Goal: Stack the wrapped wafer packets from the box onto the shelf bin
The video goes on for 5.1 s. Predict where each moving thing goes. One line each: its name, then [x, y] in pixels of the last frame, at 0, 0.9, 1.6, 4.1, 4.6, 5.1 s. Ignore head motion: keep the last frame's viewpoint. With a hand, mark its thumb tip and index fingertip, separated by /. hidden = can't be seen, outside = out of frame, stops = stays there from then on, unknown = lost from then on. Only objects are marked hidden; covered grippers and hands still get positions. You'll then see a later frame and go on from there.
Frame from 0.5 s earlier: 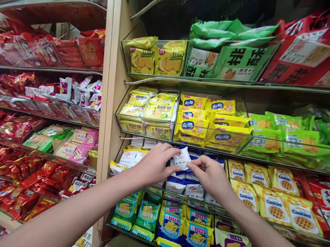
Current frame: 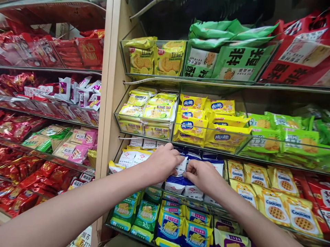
white and blue wafer packet: [181, 166] [182, 164] [166, 157] outside [183, 224] [181, 189]
white and blue wafer packet: hidden hidden hidden outside outside [163, 245]
left hand: [177, 172]/[180, 165] [176, 171]/[188, 152] [170, 159]/[165, 139] outside unknown
right hand: [187, 172]/[190, 176] [208, 166]/[206, 163] [187, 160]/[185, 164] outside unknown

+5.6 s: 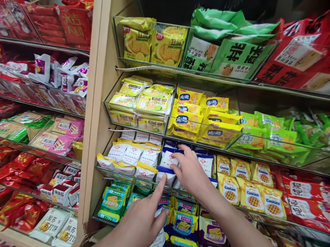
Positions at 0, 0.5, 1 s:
white and blue wafer packet: [159, 237] [162, 228] [160, 215]
right hand: [174, 163]/[170, 158] [174, 160]/[167, 159] [171, 166]/[166, 168]

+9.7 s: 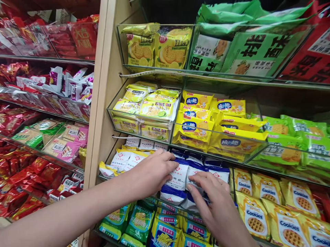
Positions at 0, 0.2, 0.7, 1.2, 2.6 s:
left hand: [171, 176]/[179, 168] [174, 187]/[180, 169] [166, 208]/[179, 188] outside [145, 244]/[157, 219]
right hand: [191, 187]/[189, 180] [192, 207]/[193, 189] [199, 229]/[199, 207] outside outside

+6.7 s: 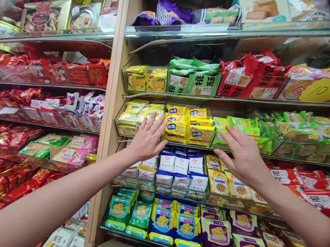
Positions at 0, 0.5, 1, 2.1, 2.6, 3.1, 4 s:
left hand: [166, 143]/[170, 124] [173, 132]/[174, 123] [180, 139]/[180, 122] unknown
right hand: [217, 152]/[220, 134] [204, 123]/[204, 118] [203, 123]/[204, 122] unknown

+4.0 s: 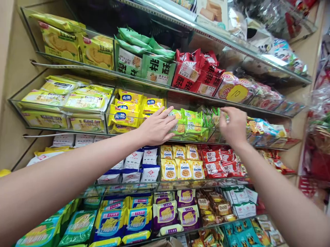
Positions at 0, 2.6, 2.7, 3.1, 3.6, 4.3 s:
right hand: [219, 116]/[218, 110] [214, 116]/[212, 117] [219, 112]/[215, 113] [211, 122]/[213, 115] [182, 194]/[178, 179] [133, 193]/[132, 172]

